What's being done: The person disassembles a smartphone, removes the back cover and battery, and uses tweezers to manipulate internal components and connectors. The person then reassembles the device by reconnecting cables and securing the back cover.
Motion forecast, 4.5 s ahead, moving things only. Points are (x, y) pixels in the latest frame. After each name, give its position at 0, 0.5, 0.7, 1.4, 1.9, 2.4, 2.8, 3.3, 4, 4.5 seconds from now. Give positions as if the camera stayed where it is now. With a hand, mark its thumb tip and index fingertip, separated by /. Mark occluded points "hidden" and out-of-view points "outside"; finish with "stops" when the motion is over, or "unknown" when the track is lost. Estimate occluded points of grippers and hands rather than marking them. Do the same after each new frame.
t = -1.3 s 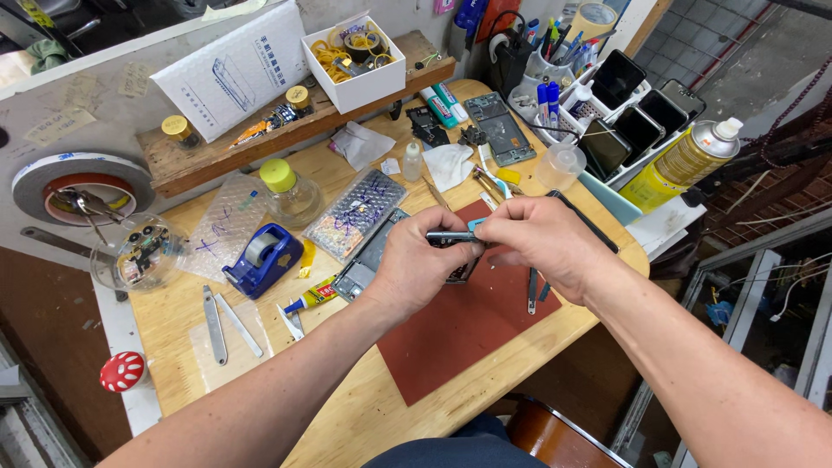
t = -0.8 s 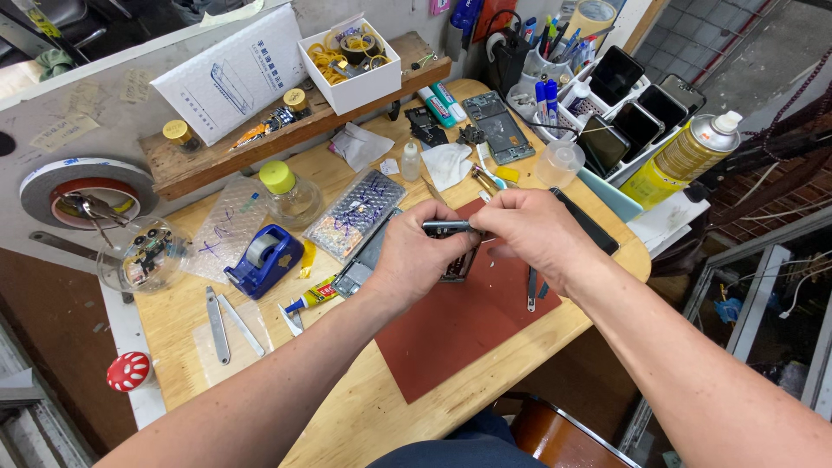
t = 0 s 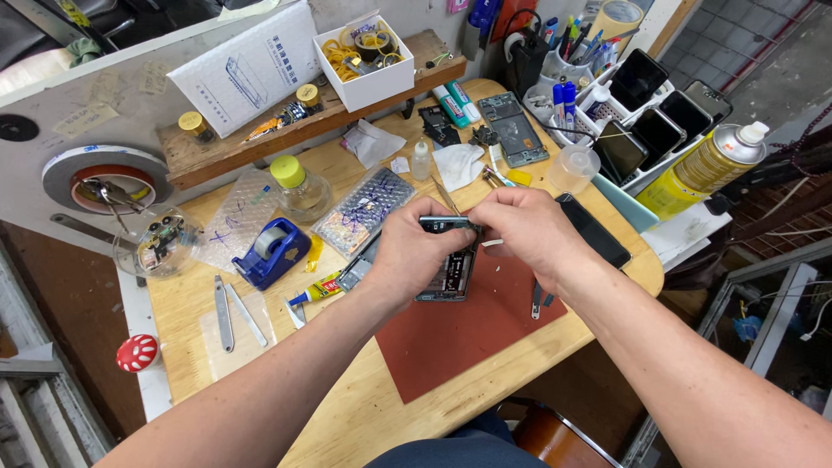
opened smartphone with exposed battery: (449, 261) (449, 260) (449, 258) (464, 258) (460, 271) (448, 253) (404, 241) (386, 231) (392, 234) (385, 248)
crumpled white wipe with pink packet: (372, 142) (372, 142) (372, 142) (372, 142) (372, 142) (372, 142) (372, 142) (368, 150) (381, 173) (381, 173)
left hand: (472, 235)/(455, 232) (472, 233)/(453, 234) (471, 231)/(452, 231) (475, 210)/(456, 199) (459, 217)/(441, 208) (445, 196)/(436, 193) (390, 183)/(372, 181) (366, 178)/(351, 177) (371, 182)/(357, 181) (361, 196)/(347, 196)
right hand: (475, 213)/(471, 223) (469, 208)/(476, 223) (471, 208)/(477, 223) (489, 207)/(469, 218) (468, 242)/(459, 233) (477, 178)/(471, 176) (414, 126)/(402, 117) (361, 134)/(362, 133) (363, 112)/(361, 119) (387, 125)/(387, 120)

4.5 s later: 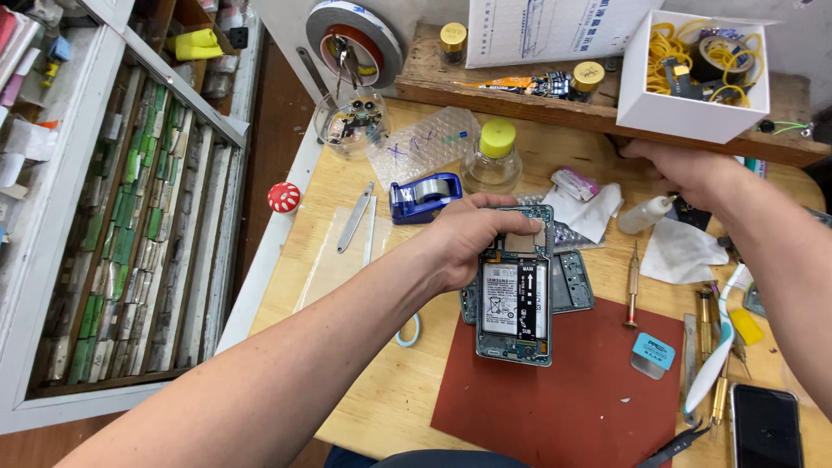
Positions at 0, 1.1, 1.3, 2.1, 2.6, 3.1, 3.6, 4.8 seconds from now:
opened smartphone with exposed battery: (516, 286) (520, 316) (523, 322) (562, 274) (533, 303) (472, 311) (493, 319) (515, 313)
thin black cable: (621, 148) (642, 160) (643, 164) (608, 152) (608, 152) (597, 140) (621, 167) (593, 161)
left hand: (536, 225)/(523, 205) (548, 257)/(541, 231) (553, 263)/(544, 236) (610, 227)/(598, 186) (574, 254)/(566, 210) (499, 257)/(491, 217) (525, 269)/(522, 230) (539, 256)/(526, 241)
right hand: (630, 149)/(634, 144) (699, 189)/(706, 204) (697, 220)/(693, 220) (743, 182)/(733, 185) (622, 191)/(612, 180) (601, 156)/(606, 148) (622, 203)/(618, 203) (565, 271)/(551, 267)

